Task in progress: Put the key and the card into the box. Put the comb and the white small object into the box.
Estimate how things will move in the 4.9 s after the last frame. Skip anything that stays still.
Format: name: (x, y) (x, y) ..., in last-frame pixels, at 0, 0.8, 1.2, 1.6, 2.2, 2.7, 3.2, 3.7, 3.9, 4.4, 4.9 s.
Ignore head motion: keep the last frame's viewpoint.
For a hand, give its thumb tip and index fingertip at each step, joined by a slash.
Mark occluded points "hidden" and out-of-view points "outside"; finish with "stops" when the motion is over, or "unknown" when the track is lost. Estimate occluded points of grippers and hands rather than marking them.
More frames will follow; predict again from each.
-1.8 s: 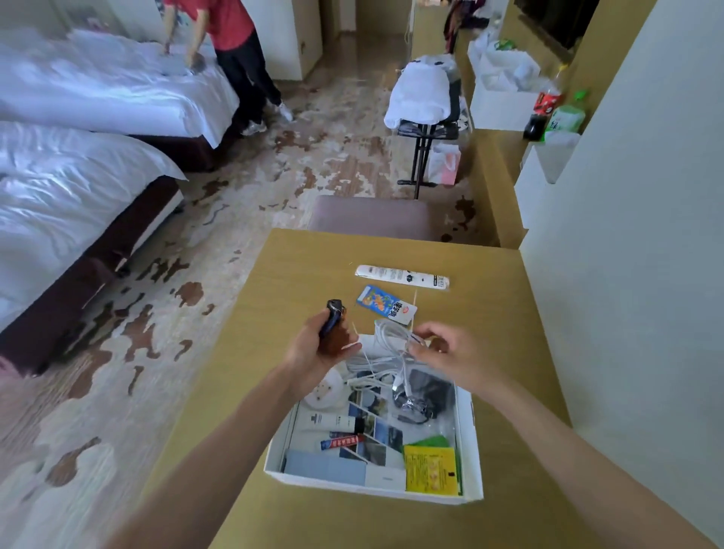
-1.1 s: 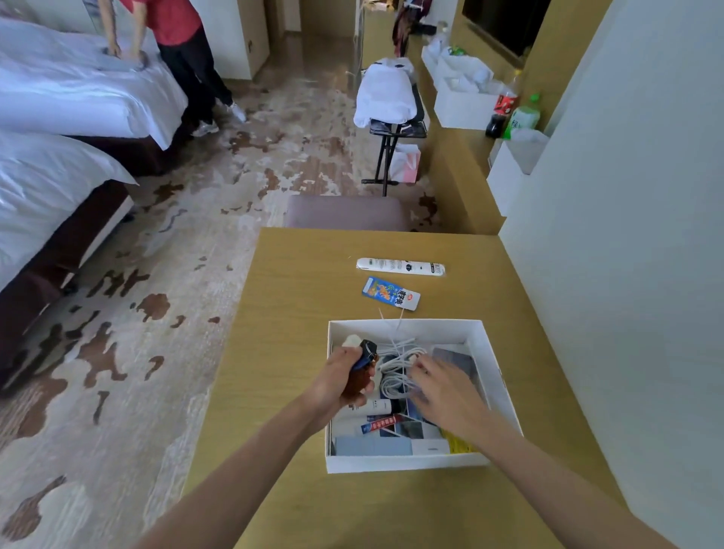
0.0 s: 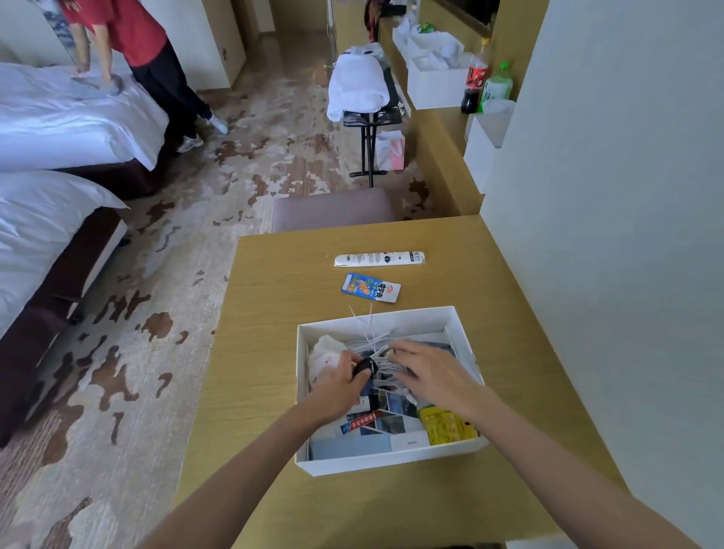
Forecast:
black key with brown fob: (363, 370) (391, 411) (391, 411) (391, 411) (391, 411) (391, 411) (391, 411) hidden hidden hidden hidden
blue and white card packet: (371, 288) (371, 288) (368, 286) (366, 293) (397, 273) (410, 335) (379, 433) (387, 421) (387, 421) (379, 431) (376, 418)
thin black pen: hidden hidden hidden hidden hidden (342, 302) (356, 375) (394, 389) (389, 390) (380, 392) (380, 392)
black comb: hidden hidden (352, 321) (364, 317) (366, 308) stops
left hand: (366, 367)/(363, 364) (342, 320)/(348, 319) (331, 290)/(333, 293) (350, 332)/(350, 319) (342, 319)/(340, 316) (337, 308)/(337, 307) (342, 377)/(352, 370) (372, 378)/(384, 372) (361, 385)/(371, 382) (351, 402)/(357, 401) (337, 349)/(348, 344)
right hand: (395, 369)/(386, 356) (422, 300)/(411, 298) (388, 285)/(386, 284) (370, 303)/(375, 278) (404, 271)/(404, 265) (419, 331)/(413, 325) (392, 429)/(386, 406) (429, 392)/(421, 382) (411, 406)/(406, 391) (398, 421)/(384, 411) (398, 348)/(389, 345)

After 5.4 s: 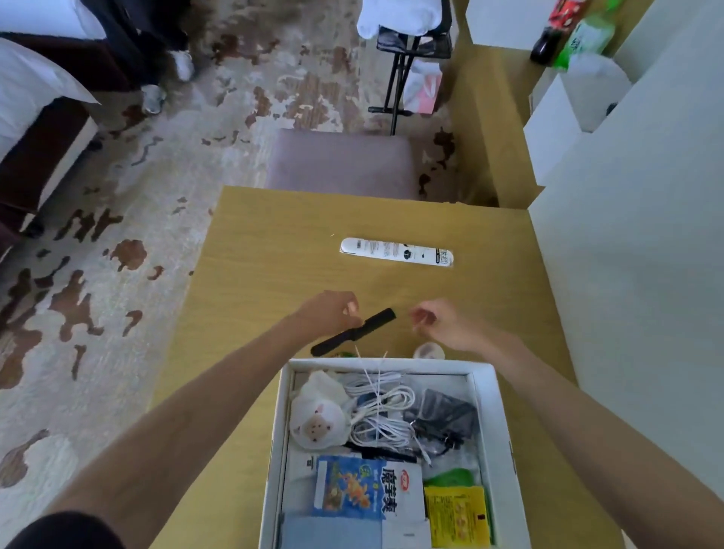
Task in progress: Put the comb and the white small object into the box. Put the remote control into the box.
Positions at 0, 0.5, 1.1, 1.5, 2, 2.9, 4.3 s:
black comb: (353, 332) (367, 321) (399, 367) (375, 459) (372, 462) (353, 468) (353, 468)
small white rounded case: (429, 352) (423, 354) (493, 376) (482, 466) (441, 509) (436, 469) (438, 463)
left hand: (362, 319)/(355, 312) (355, 327)/(348, 321) (378, 381)/(377, 388) (351, 464)/(366, 433) (336, 456)/(348, 435) (337, 426)/(346, 421) (380, 316)/(376, 309)
right hand: (415, 333)/(404, 319) (426, 362)/(420, 351) (469, 365)/(464, 350) (456, 450)/(453, 437) (420, 495)/(419, 476) (445, 461)/(433, 440) (420, 286)/(425, 273)

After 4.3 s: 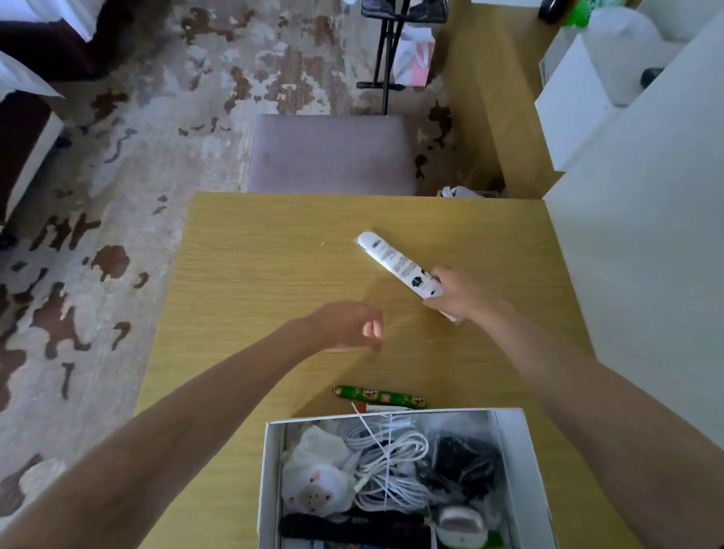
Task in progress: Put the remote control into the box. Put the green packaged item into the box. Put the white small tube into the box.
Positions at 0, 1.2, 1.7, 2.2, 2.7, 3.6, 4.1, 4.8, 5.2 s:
white cardboard box: (402, 481) (402, 481) (402, 481) (402, 481) (402, 481) (402, 481) (402, 481) (391, 445) (396, 460)
long white remote-shaped package: (407, 273) (508, 382) outside outside stops
green wrapped snack stick: (380, 396) (346, 347) (246, 494) outside outside stops
small white tube with orange cap: (378, 408) hidden hidden hidden hidden hidden (404, 347) (471, 400) (405, 464)
left hand: (383, 344)/(377, 334) (339, 380)/(332, 371) (246, 524)/(247, 473) outside/(375, 534) (359, 521)/(370, 495) (333, 420)/(336, 416) (333, 413)/(329, 421) (322, 358)/(323, 349) (277, 485)/(261, 418)
right hand: (427, 300)/(431, 283) (516, 430)/(512, 381) outside outside/(445, 541) (461, 540)/(457, 486) (412, 384)/(404, 385) (426, 348)/(429, 351) (505, 415)/(510, 420) (426, 468)/(436, 476)

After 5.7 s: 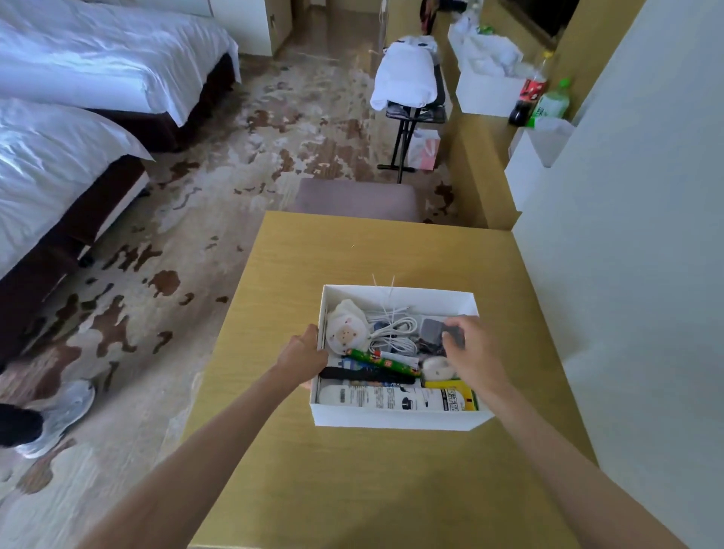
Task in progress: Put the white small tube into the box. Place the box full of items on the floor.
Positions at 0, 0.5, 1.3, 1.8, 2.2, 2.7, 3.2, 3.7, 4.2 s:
white cardboard box: (399, 358) (400, 362) (285, 404) (170, 421) outside outside outside hidden hidden
left hand: (319, 352)/(317, 340) (322, 357)/(326, 341) (188, 443)/(194, 426) (58, 500)/(68, 479) outside outside outside unknown
right hand: (445, 335)/(442, 326) (478, 362)/(477, 375) (363, 373)/(367, 391) (260, 361)/(267, 373) (90, 357)/(92, 374) outside outside unknown

